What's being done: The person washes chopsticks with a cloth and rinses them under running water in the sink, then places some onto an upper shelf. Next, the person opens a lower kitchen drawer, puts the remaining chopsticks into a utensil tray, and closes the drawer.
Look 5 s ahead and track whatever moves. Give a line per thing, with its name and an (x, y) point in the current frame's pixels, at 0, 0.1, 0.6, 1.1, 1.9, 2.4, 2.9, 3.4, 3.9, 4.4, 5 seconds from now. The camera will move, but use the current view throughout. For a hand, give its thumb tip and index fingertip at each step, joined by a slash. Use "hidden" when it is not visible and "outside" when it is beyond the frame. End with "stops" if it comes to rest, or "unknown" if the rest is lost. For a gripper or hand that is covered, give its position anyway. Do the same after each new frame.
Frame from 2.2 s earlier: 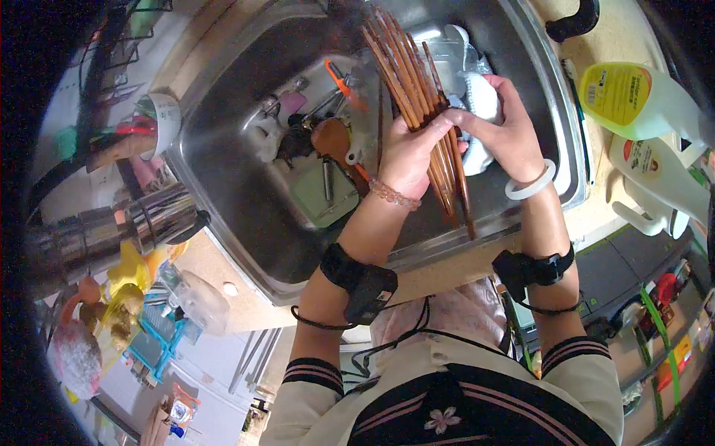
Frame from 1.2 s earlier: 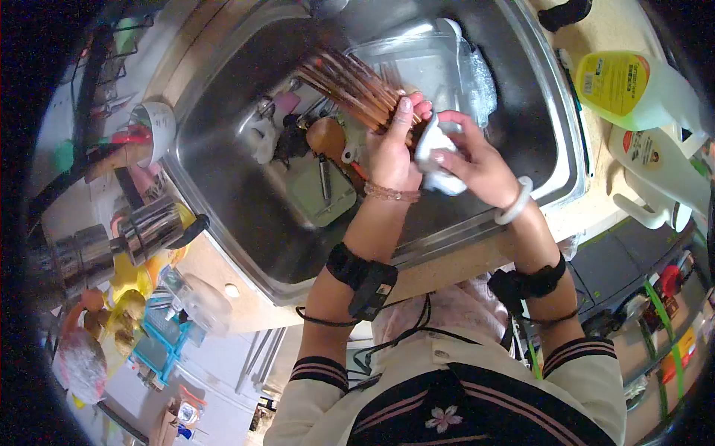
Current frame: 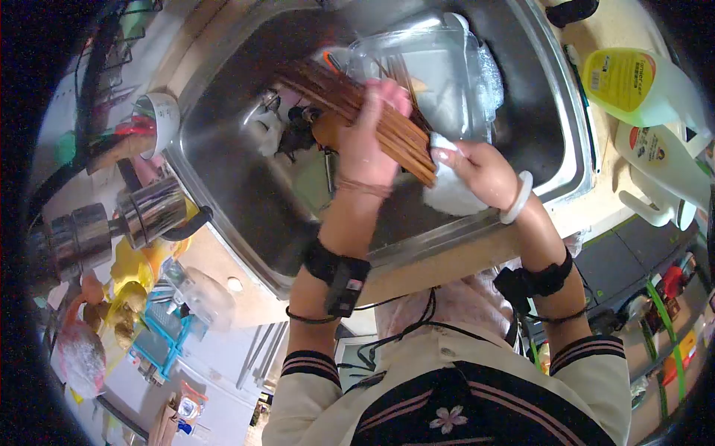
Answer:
bundle of brown wooden chopsticks: (360, 111) (366, 114) (341, 120) (343, 115) (354, 107) (344, 110) (347, 122) (392, 126) (411, 120) (417, 118) (442, 146)
white and silver dishcloth: (451, 181) (451, 176) (497, 159) (514, 185) (419, 143) (437, 160) (432, 181) (482, 76) (440, 94) (477, 97) (454, 77)
left hand: (371, 88)/(375, 79) (379, 96)/(386, 91) (337, 97)/(332, 87) (359, 95)/(350, 87) (382, 98)/(405, 86) (330, 84)/(339, 90) (332, 96)/(347, 96) (410, 126)/(427, 114) (443, 119)/(435, 118) (449, 131)/(449, 140) (466, 130)/(472, 147)
right hand: (436, 154)/(436, 160) (433, 143)/(432, 149) (543, 149)/(516, 144) (477, 202)/(482, 165) (405, 148)/(416, 115) (422, 144)/(415, 151) (420, 168)/(423, 175) (536, 63)/(477, 41) (472, 85)/(428, 85) (502, 75)/(508, 61) (469, 47)/(451, 58)

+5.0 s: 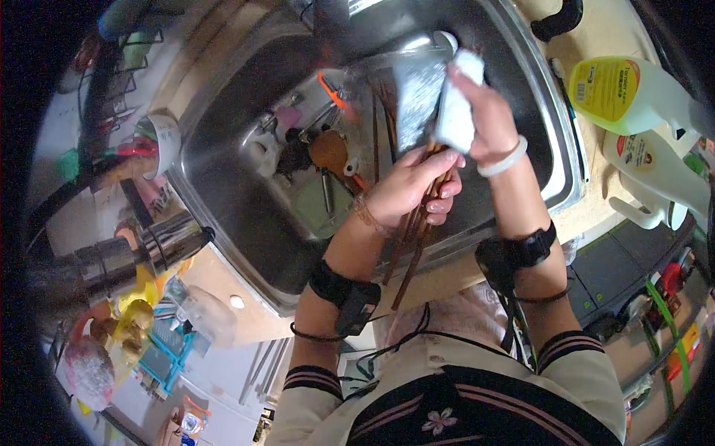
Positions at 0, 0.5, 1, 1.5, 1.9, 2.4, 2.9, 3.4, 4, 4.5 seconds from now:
bundle of brown wooden chopsticks: (432, 169) (431, 174) (429, 166) (422, 161) (389, 160) (373, 146) (396, 154) (406, 163) (433, 167) (454, 177)
white and silver dishcloth: (442, 100) (440, 104) (447, 101) (449, 105) (485, 71) (476, 167) (477, 157) (505, 119) (500, 137) (443, 118)
left hand: (454, 153)/(461, 168) (442, 155)/(459, 163) (448, 161)/(455, 158) (445, 164)/(460, 165) (406, 166)/(416, 149) (378, 123)/(381, 117) (417, 148)/(415, 136) (438, 201)/(438, 179) (448, 199)/(453, 194) (464, 198)/(457, 222)
right hand: (456, 70)/(439, 82) (444, 88)/(429, 95) (452, 88)/(440, 88) (455, 96)/(439, 96) (511, 64)/(492, 62) (492, 155)/(478, 156) (498, 162)/(475, 155) (538, 130)/(518, 105) (512, 149)/(501, 125) (476, 125)/(456, 114)

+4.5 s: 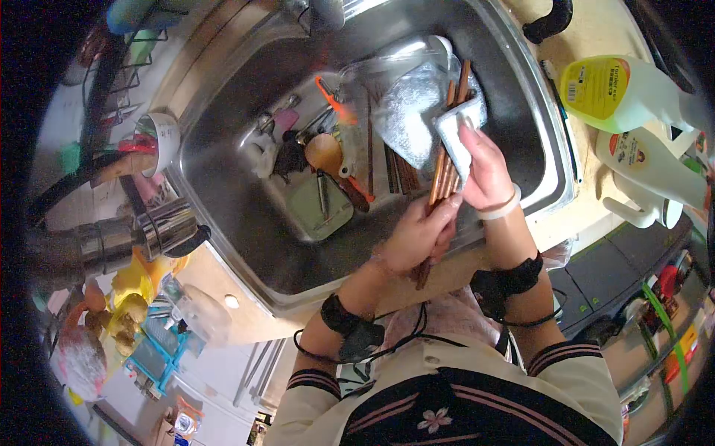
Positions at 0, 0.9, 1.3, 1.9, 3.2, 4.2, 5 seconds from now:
bundle of brown wooden chopsticks: (445, 176) (408, 165) (413, 168) (417, 160) (304, 428) outside outside
white and silver dishcloth: (433, 118) (427, 133) (431, 135) (438, 130) outside outside outside
left hand: (455, 196)/(448, 220) (429, 186)/(427, 189) (432, 187)/(429, 192) (438, 187)/(438, 191) (333, 445)/(319, 432) outside outside
right hand: (466, 125)/(447, 114) (632, 325)/(613, 296) (632, 399)/(624, 378) (471, 121)/(456, 118) unknown

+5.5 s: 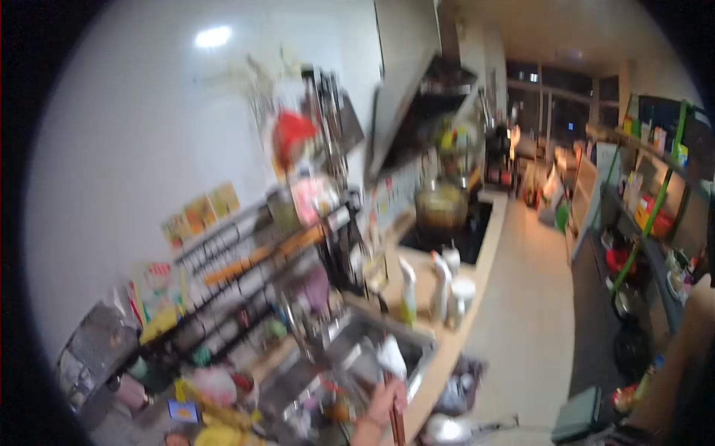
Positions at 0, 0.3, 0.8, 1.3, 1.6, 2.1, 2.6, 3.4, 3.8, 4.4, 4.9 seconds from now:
bundle of brown wooden chopsticks: (394, 401) (388, 398) (378, 392) (366, 375) (372, 356) (362, 377) (346, 407) (337, 362) (335, 348) (366, 339) (377, 366)
white and silver dishcloth: (391, 357) (384, 358) (373, 359) (364, 343) (370, 333) (356, 345) (363, 343) (378, 339) (376, 362) (401, 366) (426, 374)

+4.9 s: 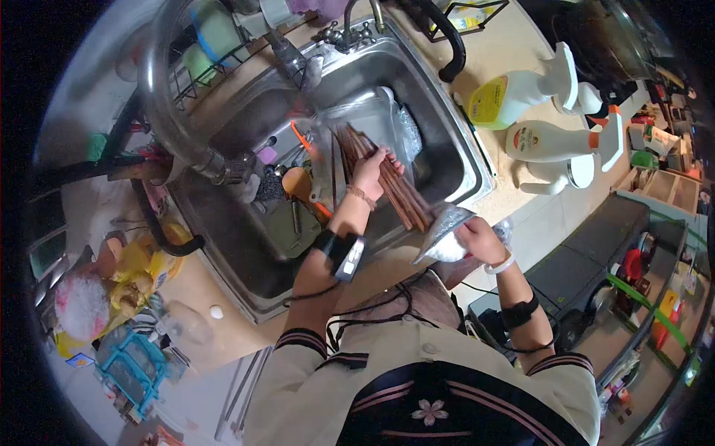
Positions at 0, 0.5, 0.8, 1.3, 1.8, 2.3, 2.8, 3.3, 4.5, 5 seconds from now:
bundle of brown wooden chopsticks: (383, 176) (371, 140) (324, 148) stops
white and silver dishcloth: (445, 234) (460, 219) (461, 217) (400, 192) (333, 157) (346, 141) (337, 135) (351, 127) (404, 78) (371, 146)
bundle of brown and black chopsticks: (349, 165) (349, 165) (349, 166) (351, 170) (348, 185) (344, 189) (342, 180) (352, 183) (341, 180) (333, 168)
left hand: (383, 146)/(388, 151) (367, 138)/(339, 130) (359, 154)/(342, 154) (355, 154)/(355, 155) (333, 147)/(340, 138) (352, 171)/(358, 171) (347, 162)/(354, 164) (359, 173)/(367, 173) (352, 190)/(356, 186) (351, 165)/(349, 162)
right hand: (454, 228)/(453, 234) (463, 230)/(465, 200) (466, 222)/(467, 188) (416, 207)/(411, 167) (341, 156)/(359, 149) (350, 117)/(344, 125) (340, 131)/(337, 135) (349, 119)/(353, 133) (396, 104)/(392, 89) (373, 166)/(374, 132)

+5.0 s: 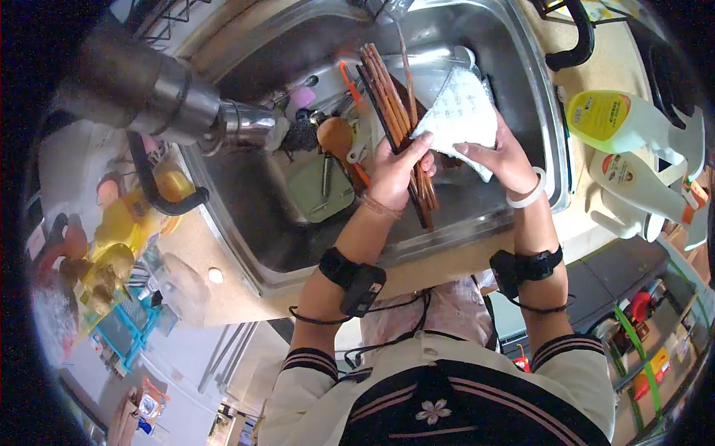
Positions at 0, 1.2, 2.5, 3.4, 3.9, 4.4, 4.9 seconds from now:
white and silver dishcloth: (460, 120) (418, 153) (479, 138) (415, 151) (434, 152) (433, 136) (446, 130)
bundle of brown and black chopsticks: (400, 134) (374, 133) (352, 139) (355, 133) (353, 123) (426, 144) (425, 172)
left hand: (427, 138)/(424, 132) (397, 130)/(402, 125) (346, 121)/(344, 115) (384, 124)/(392, 112) (390, 122)/(395, 120) (443, 162)/(447, 161) (447, 173)/(441, 185)
right hand: (460, 148)/(466, 102) (417, 192)/(411, 163) (492, 139)/(487, 140) (399, 171)/(409, 123) (438, 122)/(437, 143) (433, 113)/(421, 134) (453, 89)/(439, 99)

